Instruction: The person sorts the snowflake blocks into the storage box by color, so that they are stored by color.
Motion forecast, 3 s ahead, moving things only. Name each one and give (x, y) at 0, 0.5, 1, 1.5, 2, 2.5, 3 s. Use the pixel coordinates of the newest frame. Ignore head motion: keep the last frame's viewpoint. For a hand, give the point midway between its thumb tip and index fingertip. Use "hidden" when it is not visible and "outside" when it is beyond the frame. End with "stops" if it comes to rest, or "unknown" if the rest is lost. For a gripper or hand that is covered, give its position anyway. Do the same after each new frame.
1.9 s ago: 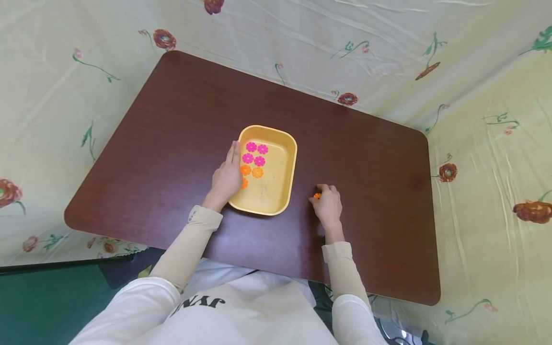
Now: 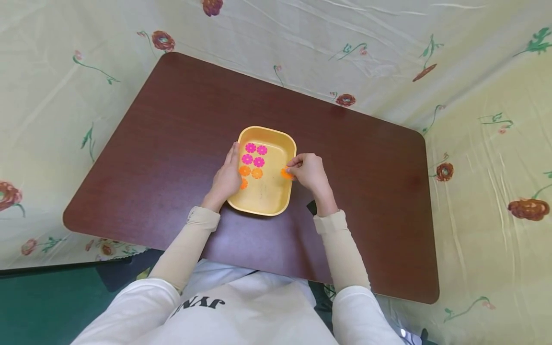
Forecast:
orange snowflake block: (286, 173) (266, 173) (255, 180) (255, 186) stops
right hand: (279, 170) (258, 170) (251, 175) stops

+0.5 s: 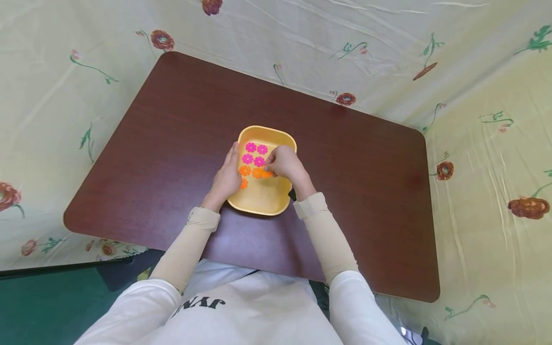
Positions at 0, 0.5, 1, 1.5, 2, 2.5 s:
orange snowflake block: (267, 173) (256, 180) (255, 186) stops
right hand: (258, 170) (252, 175) stops

